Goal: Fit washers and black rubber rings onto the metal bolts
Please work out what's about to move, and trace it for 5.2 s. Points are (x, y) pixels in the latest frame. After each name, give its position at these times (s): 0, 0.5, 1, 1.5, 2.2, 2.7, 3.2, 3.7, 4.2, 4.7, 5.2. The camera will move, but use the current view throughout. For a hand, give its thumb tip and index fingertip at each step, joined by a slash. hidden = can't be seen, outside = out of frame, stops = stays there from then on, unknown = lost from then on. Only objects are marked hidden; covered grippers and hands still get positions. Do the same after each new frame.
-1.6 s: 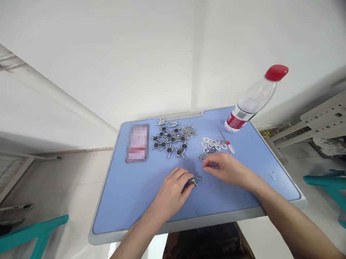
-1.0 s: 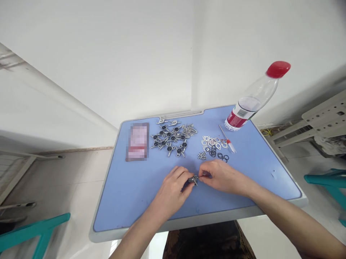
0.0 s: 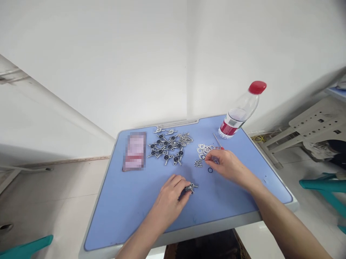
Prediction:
right hand: (209, 162)/(206, 165) (206, 164)/(202, 166) (206, 164)/(202, 167) (206, 165)/(202, 167) (201, 183)/(196, 188) (204, 182)/(195, 189) (199, 184)/(194, 190) stops

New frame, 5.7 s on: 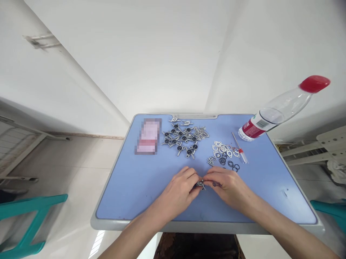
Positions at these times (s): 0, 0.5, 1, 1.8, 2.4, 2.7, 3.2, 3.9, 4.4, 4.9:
thin metal hex key: hidden hidden (219, 180) (210, 180) stops
right hand: (208, 180)/(202, 185) (222, 164)/(215, 166) (221, 163)/(217, 173) (213, 174)/(210, 178) (215, 182)/(206, 180) (215, 179)/(206, 172) (214, 182)/(205, 177) (216, 180)/(203, 167) (219, 182)/(204, 175) (218, 183)/(205, 176)

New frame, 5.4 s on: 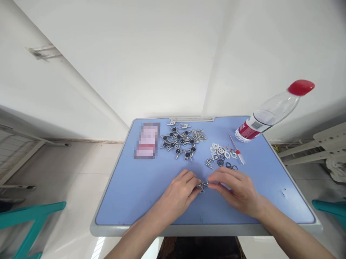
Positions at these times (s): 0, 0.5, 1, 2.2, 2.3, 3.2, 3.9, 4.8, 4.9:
metal fitting with protruding stems: (201, 186) (202, 186) (201, 185) (204, 187) (205, 186) (204, 188) (204, 190) stops
thin metal hex key: (206, 183) (206, 184) (205, 181) (215, 165) (217, 163) (221, 162) (219, 163) (217, 173) (218, 173)
left hand: (200, 190)/(201, 188) (200, 189)/(199, 189) (199, 189)/(200, 188) (197, 200)/(204, 189) (195, 193)/(204, 184) (203, 194)/(209, 181) (205, 193)/(206, 189) stops
right hand: (212, 184)/(208, 182) (212, 186)/(205, 184) (210, 178)/(210, 181) (221, 158)/(222, 160) (223, 156)/(224, 158) (226, 155)/(226, 156) (224, 159)/(224, 159) (219, 169)/(220, 170) (220, 170)/(221, 171)

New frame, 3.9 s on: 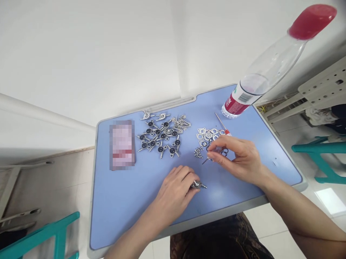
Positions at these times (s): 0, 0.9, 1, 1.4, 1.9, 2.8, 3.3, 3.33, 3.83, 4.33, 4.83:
metal fitting with protruding stems: (196, 185) (198, 187) (198, 187) (199, 187) (201, 187) (195, 183) (195, 182) (195, 182) (193, 179) stops
thin metal hex key: (205, 160) (204, 175) (205, 174) (201, 184) (200, 182) (227, 165) (224, 162) (223, 159) hidden hidden hidden
left hand: (198, 188)/(198, 184) (195, 188)/(199, 186) (195, 188)/(199, 186) (196, 188)/(199, 186) (196, 188)/(199, 186) (194, 184)/(199, 183) (191, 183)/(198, 183) (191, 182)/(198, 182) stops
right hand: (210, 154)/(211, 154) (206, 169)/(207, 170) (208, 170)/(209, 170) (205, 184)/(205, 186) (204, 182)/(203, 185) (213, 144)/(206, 146) (214, 138)/(206, 141) (215, 137)/(207, 139) (208, 156)/(206, 159) (204, 155)/(203, 158) (200, 176)/(197, 181)

